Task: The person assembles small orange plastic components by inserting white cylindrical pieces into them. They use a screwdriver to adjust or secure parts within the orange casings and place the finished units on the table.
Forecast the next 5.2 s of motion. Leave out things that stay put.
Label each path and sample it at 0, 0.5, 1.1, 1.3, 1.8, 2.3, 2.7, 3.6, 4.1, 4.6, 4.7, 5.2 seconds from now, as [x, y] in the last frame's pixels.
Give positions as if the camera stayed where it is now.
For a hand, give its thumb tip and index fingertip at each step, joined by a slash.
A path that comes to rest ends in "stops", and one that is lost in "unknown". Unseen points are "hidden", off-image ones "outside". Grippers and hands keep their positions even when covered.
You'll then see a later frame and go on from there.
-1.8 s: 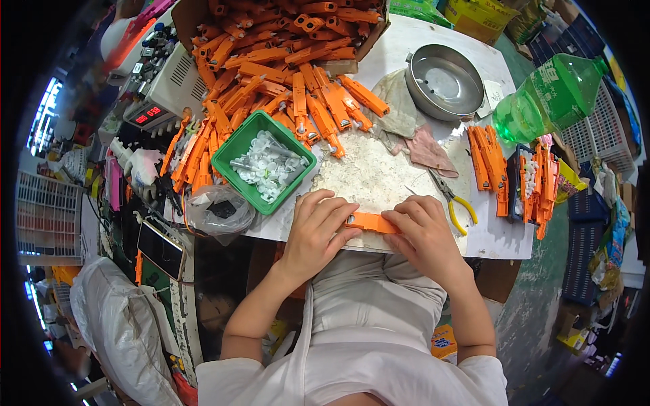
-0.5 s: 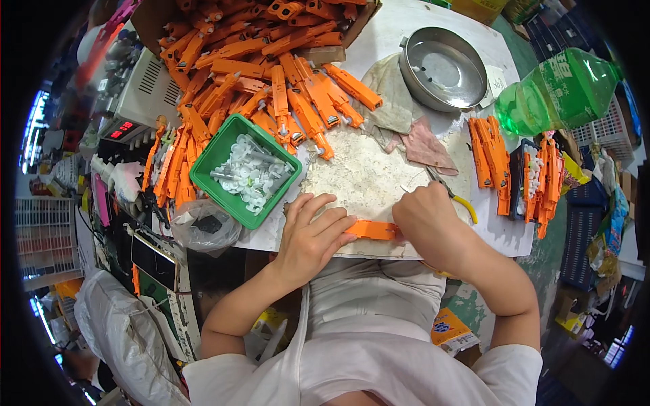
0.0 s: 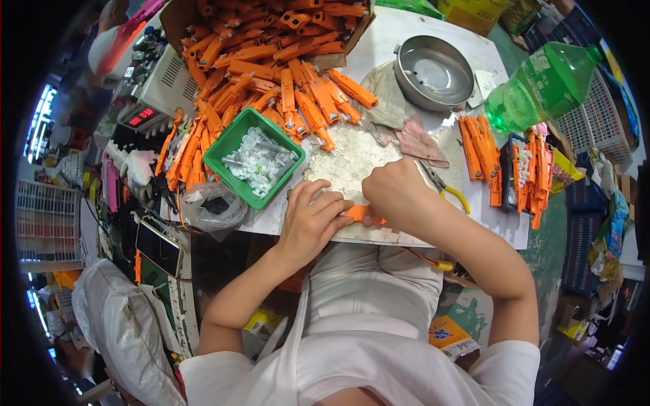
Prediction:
orange plastic casing: [364, 214] [387, 228] [413, 264] [404, 268] [396, 257] [374, 232] [372, 233] [375, 218] [376, 220] [385, 206] [388, 206] [401, 200]
yellow test plug with wires: [443, 266] [443, 266] [443, 266] [443, 266] [443, 266] [443, 266] [440, 256] [412, 266] [403, 261] hidden hidden hidden
left hand: [347, 222]/[346, 204] [358, 240]/[355, 220] [399, 286]/[400, 257] [401, 276]/[407, 259] [395, 277]/[406, 251] [367, 244]/[387, 226] [369, 246]/[383, 225] [386, 234]/[378, 207] [390, 237]/[377, 208] [398, 222]/[385, 195] [400, 222]/[386, 193] [410, 218]/[396, 191]
right hand: [373, 225]/[385, 204] [416, 236]/[414, 216] [449, 245]/[426, 240] [431, 243]/[409, 245] [425, 215]/[410, 218] [459, 254]/[461, 250] [445, 242]/[467, 237] [361, 280]/[404, 229] [376, 254]/[394, 246] [381, 242]/[399, 236] [382, 242]/[399, 235] [395, 237]/[407, 233]

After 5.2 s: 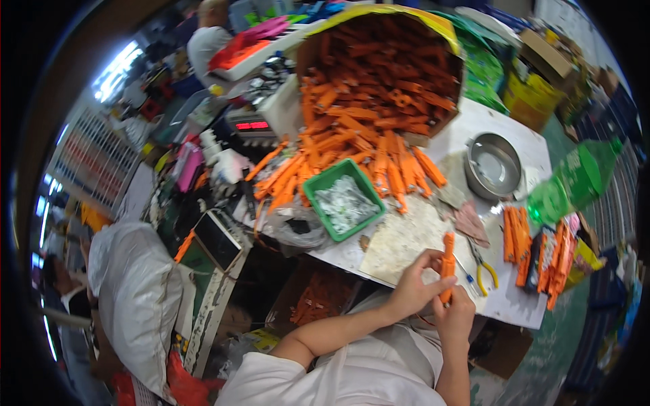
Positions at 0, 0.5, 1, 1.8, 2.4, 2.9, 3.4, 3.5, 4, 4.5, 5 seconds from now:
orange plastic casing: [448, 267] [448, 264] [474, 243] [491, 213] [490, 212] [493, 211] [489, 223] [430, 247] hidden hidden hidden
orange plastic casing: [381, 162] [381, 162] [381, 162] [381, 162] [381, 162] [381, 162] [381, 162] [381, 162] [385, 147] [459, 190] [471, 254]
yellow test plug with wires: hidden hidden hidden [482, 245] hidden hidden [472, 283] [467, 288] [441, 316] [478, 307] [459, 311]
left hand: [452, 282]/[446, 258] [452, 279]/[447, 257] [424, 262]/[417, 234] [399, 247]/[397, 237] [399, 247]/[399, 241] [403, 245]/[404, 240] [411, 249]/[414, 243] [411, 249]/[414, 243] [386, 179]/[392, 162] [448, 201]/[456, 183] [454, 281]/[464, 281]
right hand: [434, 297]/[445, 296] [436, 293]/[446, 294] [458, 269]/[463, 275] [481, 235]/[484, 247] [480, 235]/[485, 246] [482, 232]/[486, 244] [467, 252]/[452, 262] [411, 293]/[409, 297] [419, 322]/[439, 304] [491, 293]/[476, 286] [451, 298]/[443, 301]

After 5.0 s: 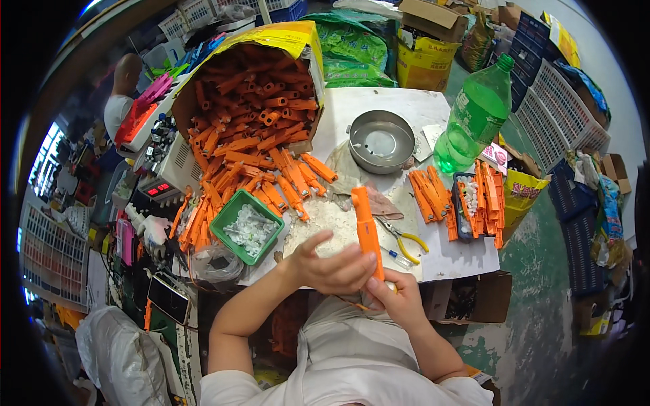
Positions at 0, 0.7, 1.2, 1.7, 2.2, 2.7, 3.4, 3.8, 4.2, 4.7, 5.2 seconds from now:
orange plastic casing: [368, 233] [353, 244] [356, 241] [359, 242] [344, 264] [334, 283] [340, 283] [341, 283] [336, 277] [343, 279] [342, 269]
small screwdriver with blue and clear handle: [392, 254] [392, 254] [392, 254] [392, 254] [386, 249] [375, 266] [379, 271] [377, 286] [373, 289] [377, 301] [385, 284]
yellow test plug with wires: [388, 288] [381, 285] [380, 277] [381, 280] hidden hidden hidden hidden hidden hidden hidden
left hand: [363, 264]/[368, 261] [366, 260]/[361, 231] [371, 256]/[365, 228] [366, 254]/[360, 229] [344, 274]/[353, 254] [339, 300]/[344, 269] [345, 300]/[348, 272] [345, 300]/[348, 270] [341, 290]/[343, 263] [342, 286]/[348, 265] [341, 273]/[352, 258]
right hand: [368, 280]/[366, 285] [357, 282]/[374, 273] [363, 275]/[376, 265] [365, 276]/[372, 266] [398, 259]/[404, 251] [383, 275]/[379, 267] [388, 283]/[383, 271] [387, 290]/[377, 289] [385, 301]/[378, 291] [384, 301]/[376, 305] [395, 287]/[393, 278]

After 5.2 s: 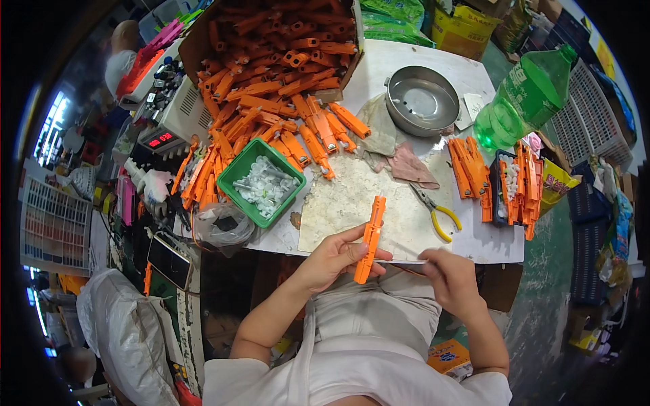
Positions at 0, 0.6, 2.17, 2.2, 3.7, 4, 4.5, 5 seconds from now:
orange plastic casing: [370, 240] [375, 240] [356, 221] [356, 221] [363, 244] [365, 237] [363, 232] [360, 224]
small screwdriver with blue and clear handle: [414, 262] [398, 207] [402, 241] [402, 241] [401, 256] [399, 254] [397, 263] [398, 261]
left hand: [369, 244]/[379, 226] [377, 249]/[379, 220] [349, 228]/[359, 210] [349, 227]/[360, 209] [366, 254]/[366, 221] [369, 245]/[365, 214] [370, 239]/[366, 213] [368, 230]/[365, 206]
right hand: [425, 266]/[424, 256] [398, 224]/[395, 223] [407, 256]/[406, 238] [407, 257]/[406, 238] [408, 260]/[398, 256] [416, 269]/[407, 254] [407, 272]/[400, 265] [412, 275]/[404, 260]

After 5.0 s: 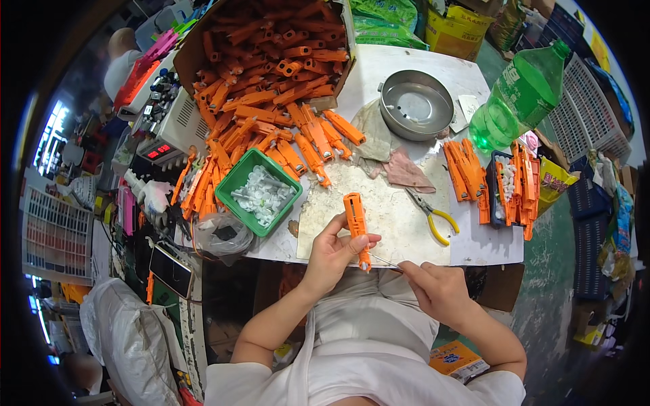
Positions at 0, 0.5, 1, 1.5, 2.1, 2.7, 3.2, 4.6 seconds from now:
orange plastic casing: [357, 230] [362, 236] [363, 224] [367, 242] [365, 252] [358, 250] stops
orange casing cover: hidden hidden hidden [376, 226] [388, 213] stops
small screwdriver with blue and clear handle: [396, 266] [394, 268] [392, 229] [396, 215] [409, 202] stops
left hand: [365, 237]/[361, 213] [369, 242]/[366, 220] [361, 234]/[348, 206] [335, 250]/[331, 225] [333, 259]/[335, 243] [340, 272]/[330, 247] [349, 285]/[346, 255] outside
right hand: [410, 280]/[402, 264] [412, 283]/[402, 267] [378, 247]/[388, 223] [393, 241]/[396, 222] [418, 219]/[419, 204] [371, 263]/[375, 250] [371, 264]/[376, 252] [354, 262]/[361, 244]

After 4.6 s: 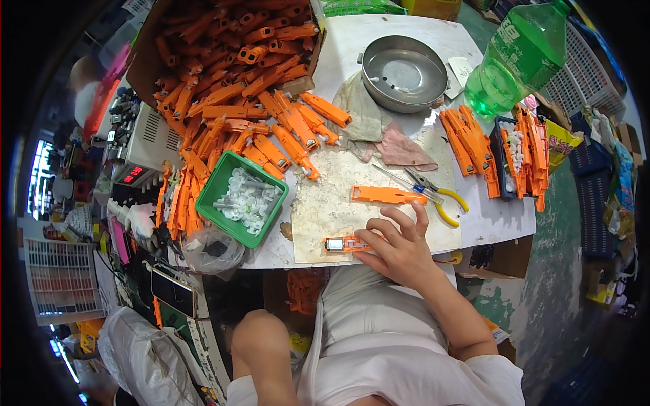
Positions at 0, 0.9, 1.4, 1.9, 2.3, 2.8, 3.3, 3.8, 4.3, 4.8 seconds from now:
orange plastic casing: [357, 244] [359, 242] [359, 243] [355, 246] [359, 243] [357, 244] [351, 245] [343, 243] stops
right hand: [359, 256]/[363, 237] [359, 259]/[363, 238] [358, 260]/[366, 239] [356, 263]/[359, 240] [362, 257]/[365, 236] [362, 255]/[366, 238] [351, 260]/[352, 237] [345, 253]/[345, 236] stops

